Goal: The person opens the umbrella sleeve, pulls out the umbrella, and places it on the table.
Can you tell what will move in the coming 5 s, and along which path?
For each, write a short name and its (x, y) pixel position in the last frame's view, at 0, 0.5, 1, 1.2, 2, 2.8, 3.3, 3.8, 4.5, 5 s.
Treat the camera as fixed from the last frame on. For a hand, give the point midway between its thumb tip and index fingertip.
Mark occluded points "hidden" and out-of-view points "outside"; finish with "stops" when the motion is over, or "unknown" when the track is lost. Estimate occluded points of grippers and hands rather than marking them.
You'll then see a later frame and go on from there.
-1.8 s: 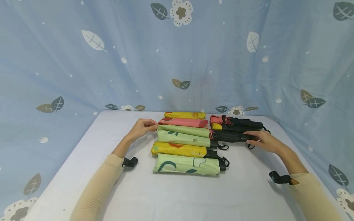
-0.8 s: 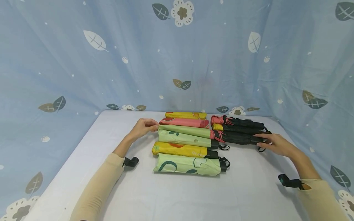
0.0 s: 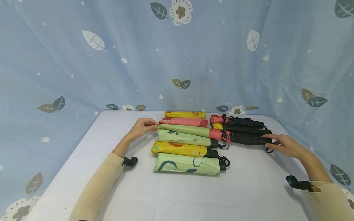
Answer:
right hand: (265, 143) (270, 144) (270, 144) (268, 143) (268, 142) (268, 137) (251, 137) (234, 141) (217, 144) (212, 144)

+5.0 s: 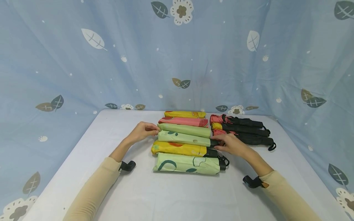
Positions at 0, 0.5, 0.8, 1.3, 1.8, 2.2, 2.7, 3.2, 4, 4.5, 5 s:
black and yellow folded umbrella: (214, 142) (214, 142) (214, 143) (215, 143) (218, 142) (219, 142) (222, 143) (224, 143) (229, 144) (233, 144) (235, 144)
right hand: (212, 144) (211, 144) (212, 144) (212, 144) (218, 144) (222, 144) (227, 144) (232, 144) (240, 146) (250, 147) (252, 147)

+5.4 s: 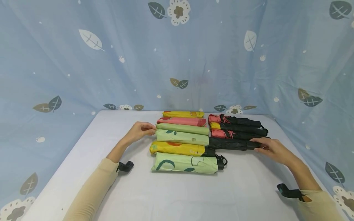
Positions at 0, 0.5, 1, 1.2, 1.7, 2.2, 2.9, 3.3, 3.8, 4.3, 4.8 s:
black and yellow folded umbrella: (235, 144) (237, 144) (240, 145) (241, 145) (243, 146) stops
left hand: (153, 131) (153, 132) (153, 132) (153, 132) (153, 131) (153, 131) (148, 134) (149, 137) (150, 141) (150, 146) (149, 149)
right hand: (253, 147) (259, 147) (264, 149) (266, 149) (271, 151) (270, 151) (267, 147) (254, 145) (237, 147) (226, 148) (218, 150)

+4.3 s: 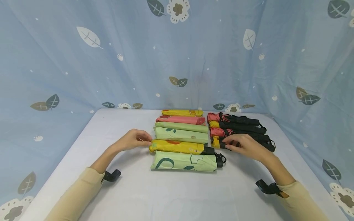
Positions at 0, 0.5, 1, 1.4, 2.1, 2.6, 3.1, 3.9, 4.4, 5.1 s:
black and pink folded umbrella: (209, 150) (209, 150) (209, 150) (209, 151) (209, 150) (210, 150) (213, 150) (220, 150) (225, 150) (229, 150)
right hand: (225, 146) (217, 148) (212, 149) (208, 152) (206, 153) (207, 152) (212, 151) (226, 152) (235, 152) (241, 151)

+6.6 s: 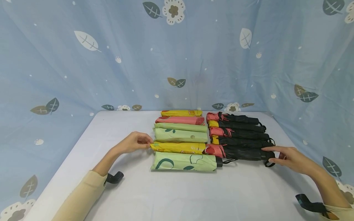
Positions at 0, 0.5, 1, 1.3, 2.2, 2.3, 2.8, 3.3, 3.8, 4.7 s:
left hand: (149, 147) (149, 146) (150, 146) (150, 146) (146, 147) (146, 149) (150, 155) (151, 155) stops
right hand: (267, 156) (273, 157) (273, 158) (273, 159) (266, 152) (261, 151) (236, 155) (222, 162) (218, 165) (217, 167)

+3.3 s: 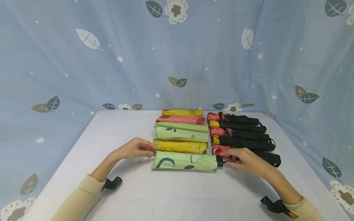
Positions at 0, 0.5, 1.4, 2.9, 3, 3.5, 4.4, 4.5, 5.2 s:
black and yellow folded umbrella: (220, 161) (220, 162) (222, 164) (229, 163) (231, 163) (238, 163) (246, 164) (247, 164) (249, 165)
right hand: (223, 162) (219, 164) (218, 167) (234, 167) (237, 166) (252, 167) (270, 170) (273, 171) (279, 173)

